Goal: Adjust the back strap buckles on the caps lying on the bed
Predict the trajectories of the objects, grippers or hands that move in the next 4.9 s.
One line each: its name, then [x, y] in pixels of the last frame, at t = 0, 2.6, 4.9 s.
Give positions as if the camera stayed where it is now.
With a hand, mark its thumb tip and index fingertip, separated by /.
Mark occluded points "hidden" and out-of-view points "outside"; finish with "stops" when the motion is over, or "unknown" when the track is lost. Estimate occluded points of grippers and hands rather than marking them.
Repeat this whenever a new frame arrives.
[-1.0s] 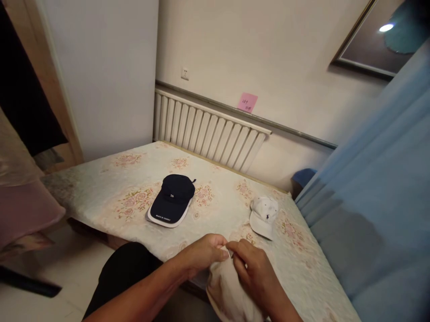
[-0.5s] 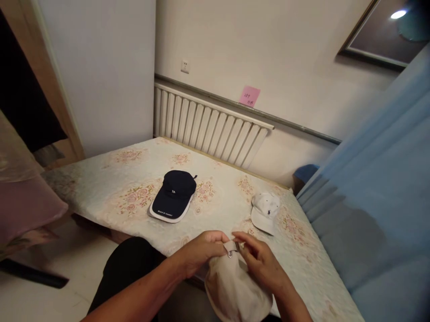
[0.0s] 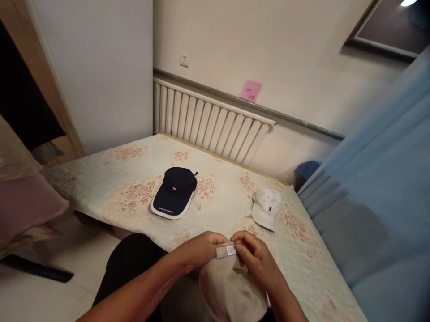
beige baseball cap: [232, 287] [193, 216] [176, 181]
white baseball cap with dark logo: [266, 207] [266, 207] [234, 248]
left hand: [234, 253]/[230, 257] [178, 171]/[185, 179] [219, 234]/[223, 222]
right hand: [235, 249]/[231, 246] [191, 245]/[187, 237] [250, 242]/[250, 238]

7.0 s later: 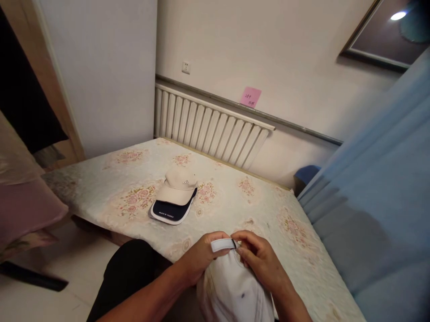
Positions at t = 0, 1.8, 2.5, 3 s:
white baseball cap with dark logo: [234, 286] [190, 216] [171, 181] [177, 180]
left hand: [233, 250]/[233, 250] [179, 192]/[187, 198] [162, 197]/[161, 194] [202, 229]/[201, 234]

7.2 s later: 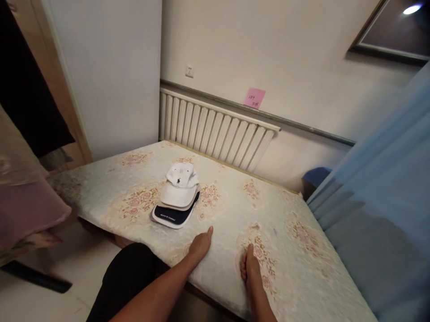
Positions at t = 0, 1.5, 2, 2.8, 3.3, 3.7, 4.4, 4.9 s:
white baseball cap with dark logo: [180, 183] [176, 182] [213, 194] [206, 231] [204, 235] [209, 234] [228, 244] [246, 247]

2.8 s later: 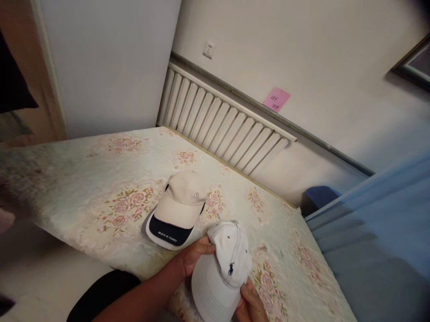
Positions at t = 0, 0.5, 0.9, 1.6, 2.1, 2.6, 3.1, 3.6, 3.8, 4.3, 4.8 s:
white baseball cap with dark logo: [224, 267] [223, 275] [230, 275] [261, 299] [286, 307] [297, 303] [298, 299] [311, 304] [316, 300] [323, 305] [322, 299]
left hand: [217, 251]/[226, 238] [217, 248]/[227, 251] [218, 245]/[228, 243] [225, 292]/[233, 295] outside/[237, 282] outside/[275, 306] [241, 317]/[264, 294] [268, 301]/[284, 278] [270, 298]/[284, 269] [302, 309]/[313, 279] [283, 302]/[304, 278]
right hand: [244, 281]/[237, 260] [247, 284]/[235, 265] [254, 278]/[244, 260] [311, 308]/[298, 276] [323, 319]/[311, 291] outside/[321, 296] outside/[326, 291] outside/[338, 294] outside/[365, 300] outside/[342, 292] outside/[366, 306]

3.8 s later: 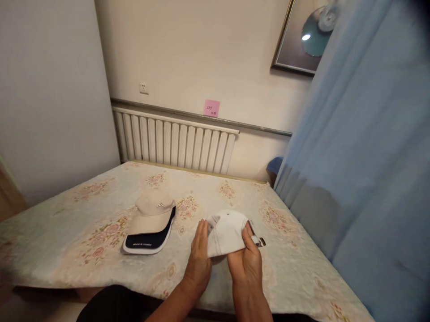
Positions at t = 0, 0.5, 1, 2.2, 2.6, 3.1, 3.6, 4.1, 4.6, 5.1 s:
white baseball cap with dark logo: [227, 233] [226, 232] [224, 229] [222, 230] [221, 234] [221, 241] [224, 234] [220, 249] [219, 253] [213, 259]
left hand: [206, 246]/[206, 224] [216, 240]/[213, 219] [204, 241]/[207, 221] [197, 237]/[206, 217] [195, 240]/[203, 217] [203, 248]/[212, 234] [212, 252]/[218, 250] [205, 255]/[204, 260] [201, 258]/[199, 260] [198, 270]/[193, 269]
right hand: [245, 224]/[243, 218] [231, 229]/[232, 220] [237, 226]/[239, 220] [261, 232]/[245, 223] [243, 225]/[242, 221] [230, 228]/[227, 226] [222, 222]/[219, 224] [210, 244]/[208, 244] [203, 248]/[202, 253] [215, 236]/[217, 237]

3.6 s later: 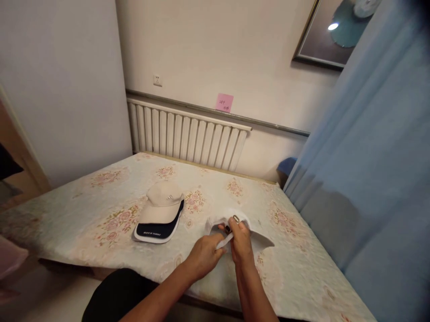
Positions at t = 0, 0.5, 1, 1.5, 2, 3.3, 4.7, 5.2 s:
white baseball cap with dark logo: [234, 233] [228, 246] [227, 250] [221, 255] [223, 230] [217, 248] [215, 256] [216, 258]
left hand: [221, 249]/[227, 248] [213, 251]/[212, 255] [209, 253]/[207, 255] [206, 264]/[200, 263] [202, 256]/[199, 254] [205, 249]/[205, 256] [211, 248]/[206, 252] [213, 262]/[215, 253]
right hand: [232, 220]/[229, 221] [218, 241]/[216, 240] [211, 243]/[210, 249] [223, 233]/[225, 234] [238, 227]/[236, 220] [218, 238]/[219, 239] [213, 253]/[206, 250] [215, 250]/[216, 243]

